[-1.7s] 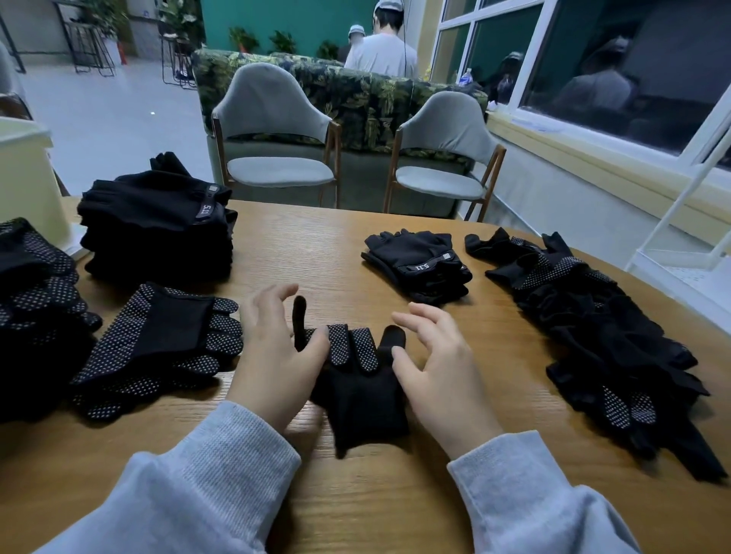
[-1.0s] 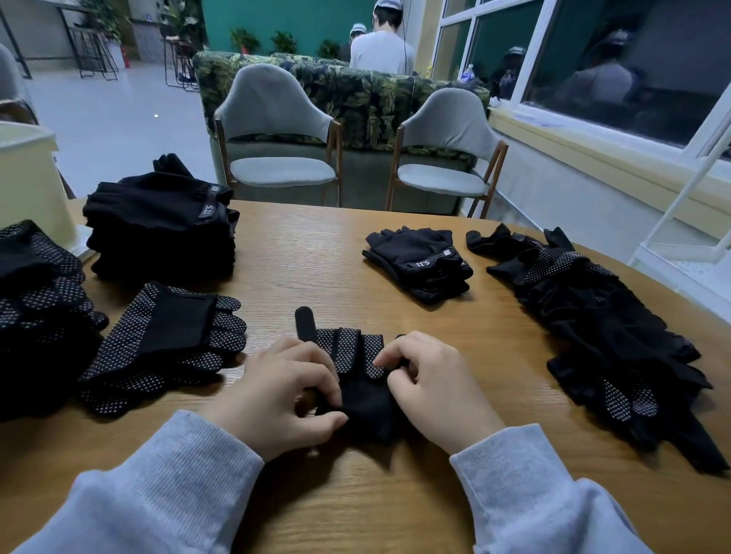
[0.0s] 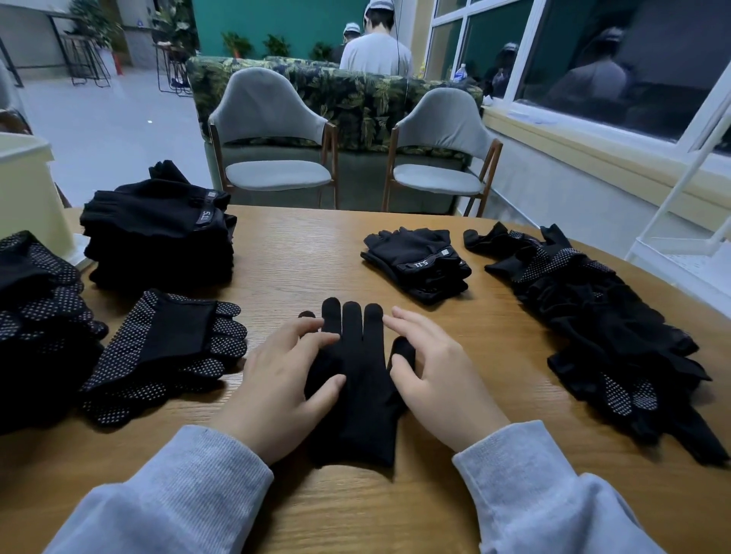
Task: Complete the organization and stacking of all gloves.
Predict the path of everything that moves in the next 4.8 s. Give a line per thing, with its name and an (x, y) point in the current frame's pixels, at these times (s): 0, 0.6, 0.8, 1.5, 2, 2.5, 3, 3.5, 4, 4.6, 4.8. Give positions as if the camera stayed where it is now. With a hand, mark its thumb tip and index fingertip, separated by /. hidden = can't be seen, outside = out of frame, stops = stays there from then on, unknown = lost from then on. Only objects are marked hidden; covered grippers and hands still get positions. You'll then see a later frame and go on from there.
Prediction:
black full-finger glove with grip dots: (360, 388) (383, 404) stops
black dotted glove with white logo: (546, 263) (546, 263) (549, 263) (530, 261) (528, 266) (482, 286) (408, 328) (428, 327) (416, 332) (392, 334) (379, 333)
left hand: (342, 380)/(343, 333) (386, 389)/(403, 364) (385, 388)/(402, 361) (380, 379)/(396, 351) (381, 382)/(396, 354) (386, 376)/(407, 337) (382, 374)/(401, 316) (407, 362)/(422, 330) (393, 322)/(407, 315) (355, 339)/(383, 297) (342, 371)/(368, 334)
right hand: (394, 351)/(374, 310) (507, 315)/(519, 276) (524, 292)/(538, 254) (515, 291)/(543, 256) (516, 277)/(547, 235) (496, 293)/(489, 246) (437, 330)/(404, 277) (458, 324)/(450, 319) (459, 335)/(427, 300) (416, 341)/(399, 316) (408, 349)/(389, 330)

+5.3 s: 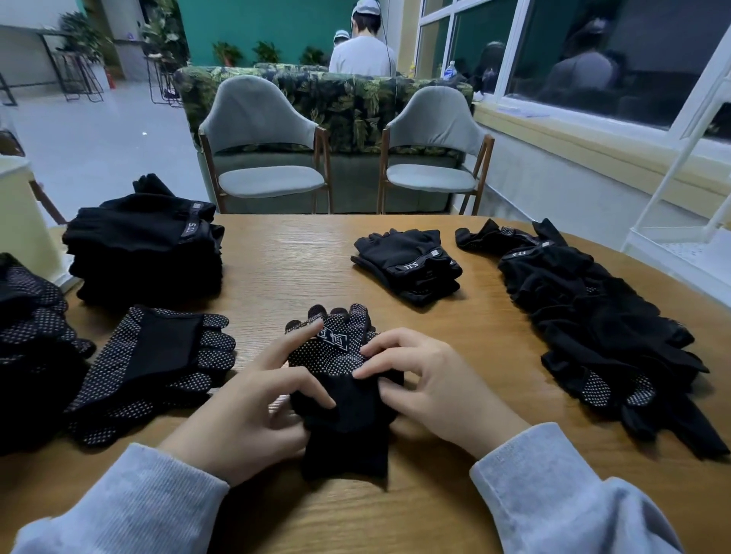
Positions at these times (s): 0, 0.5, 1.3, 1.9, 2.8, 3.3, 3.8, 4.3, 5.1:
black dotted glove with white logo: (340, 368) (344, 382) (349, 388) (349, 384) (345, 386) (345, 386) (346, 382) (346, 388) (343, 390)
left hand: (312, 427)/(339, 411) (309, 440)/(333, 431) (328, 416)/(333, 366) (338, 331)/(353, 324) (312, 343)/(324, 302) (312, 337)/(323, 306) (309, 346)/(309, 315) (327, 445)/(331, 366) (331, 480)/(335, 443)
right hand: (376, 380)/(349, 374) (383, 402)/(364, 404) (402, 341)/(379, 338) (357, 315)/(353, 299) (337, 329)/(333, 310) (341, 324)/(329, 302) (378, 334)/(367, 317) (391, 370)/(386, 341) (414, 425)/(376, 429)

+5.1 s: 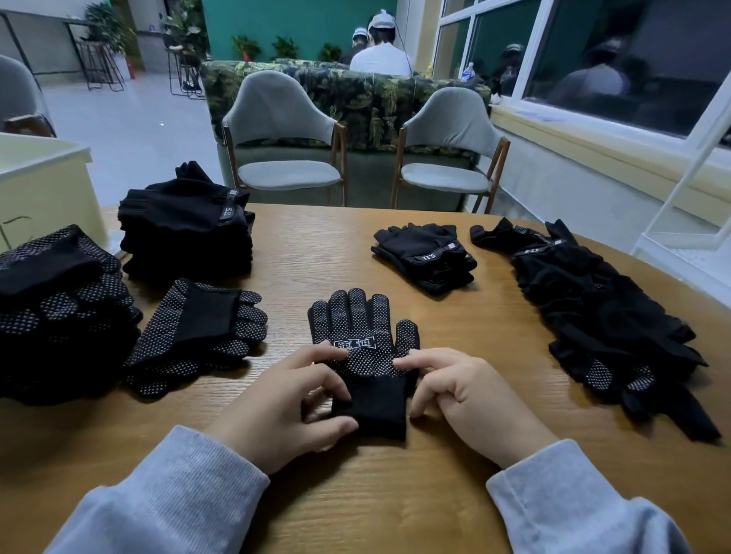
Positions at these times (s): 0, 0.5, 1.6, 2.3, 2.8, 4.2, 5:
black dotted glove with white logo: (368, 360) (365, 364) (365, 342) (344, 352) (349, 348) (311, 343) (278, 372)
left hand: (357, 434)/(361, 404) (349, 417)/(353, 398) (336, 389)/(357, 356) (311, 362)/(325, 342) (336, 382)/(344, 352) (310, 340)/(297, 308) (243, 374)/(281, 326)
right hand: (430, 396)/(395, 397) (423, 399)/(384, 397) (407, 372)/(383, 343) (370, 373)/(359, 321) (389, 356)/(384, 333) (314, 370)/(313, 353) (276, 367)/(292, 298)

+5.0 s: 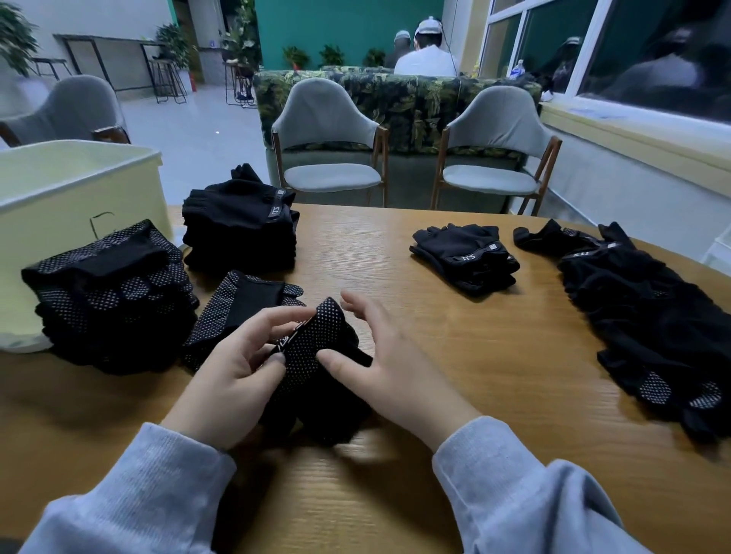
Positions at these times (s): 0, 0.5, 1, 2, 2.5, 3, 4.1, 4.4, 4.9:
black dotted glove with white logo: (318, 360) (309, 358) (265, 307) (269, 303) (245, 312) stops
black fingerless glove: (603, 270) (603, 270) (603, 270) (603, 270) (603, 270) (603, 270) (604, 263) (601, 263) (536, 268)
left hand: (287, 358)/(323, 315) (272, 355)/(286, 356) (227, 313)/(236, 293) (281, 315)/(267, 269) (369, 321)/(342, 270) (407, 331)/(374, 278) (430, 313)/(415, 271) (426, 307)/(411, 267) (447, 306)/(426, 263)
right hand: (316, 354)/(333, 290) (303, 329)/(309, 308) (300, 298)/(291, 288) (308, 327)/(293, 280) (389, 333)/(382, 294) (505, 308)/(506, 281) (555, 280)/(561, 278) (558, 272)/(564, 259) (558, 258)/(557, 240)

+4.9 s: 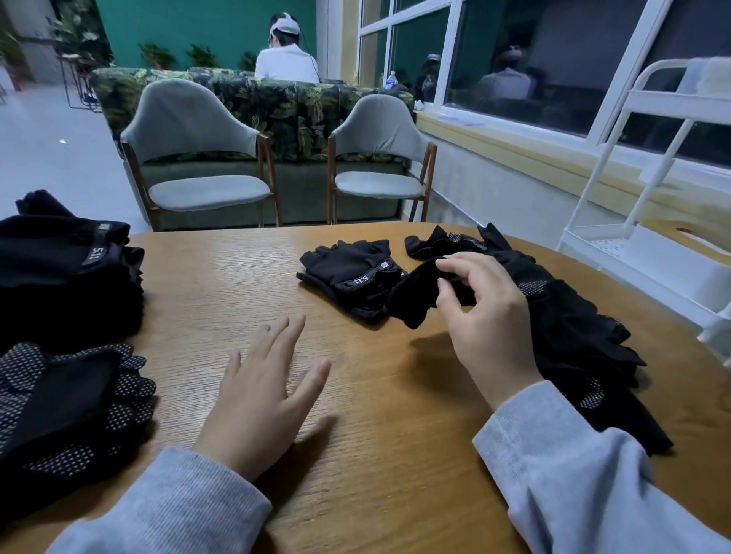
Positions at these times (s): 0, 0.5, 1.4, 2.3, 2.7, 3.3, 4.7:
black fingerless glove: (428, 286) (353, 342) (290, 345) (276, 317) (271, 319) (271, 322) hidden
black fingerless glove with 5.11 strap: (351, 267) (351, 267) (351, 267) (344, 267) (347, 269) (351, 264) (277, 288)
black fingerless glove with 5.11 strap: hidden hidden hidden hidden hidden (357, 301) (312, 367)
left hand: (336, 357)/(309, 300) (359, 378)/(372, 343) (326, 386)/(315, 338) (284, 333)/(298, 311) (285, 340)/(286, 309) (288, 352)/(301, 330) (274, 337)/(283, 316)
right hand: (447, 277)/(443, 258) (365, 319)/(360, 305) (336, 373)/(330, 330) (387, 282)/(384, 250) (381, 286)/(373, 265) (370, 279)/(374, 270) (317, 315)/(308, 295)

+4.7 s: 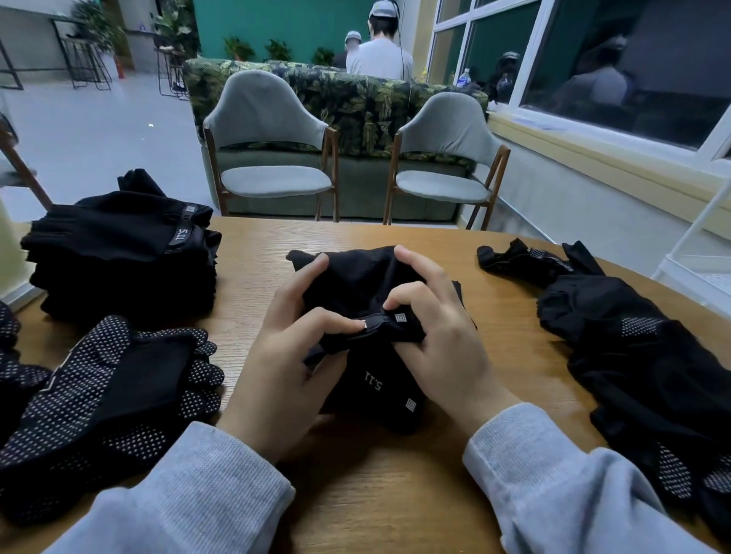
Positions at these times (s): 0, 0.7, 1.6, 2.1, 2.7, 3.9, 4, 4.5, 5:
black fingerless glove: hidden (341, 395) (355, 380) (361, 377) (350, 384) (336, 330) (326, 324) (308, 311) (295, 307)
black fingerless glove with 5.11 strap: (354, 291) (334, 321) (338, 321) (339, 317) (346, 327) (308, 301) (301, 292) (291, 280) (292, 278)
black fingerless glove with 5.11 strap: (383, 383) (382, 387) (445, 254) (428, 286) stops
left hand: (348, 345)/(362, 325) (327, 374)/(333, 356) (319, 370)/(328, 358) (357, 360)/(359, 337) (328, 368)/(345, 358) (341, 374)/(326, 322) (337, 347)/(310, 302) (323, 326)/(284, 292) (355, 365)/(322, 303)
right hand: (391, 325)/(387, 304) (368, 401)/(376, 351) (464, 297)/(467, 291) (408, 330)/(396, 302) (393, 350)/(391, 311) (383, 341)/(375, 336) (381, 340)/(373, 337) (397, 336)/(384, 325) (529, 338)/(545, 312)

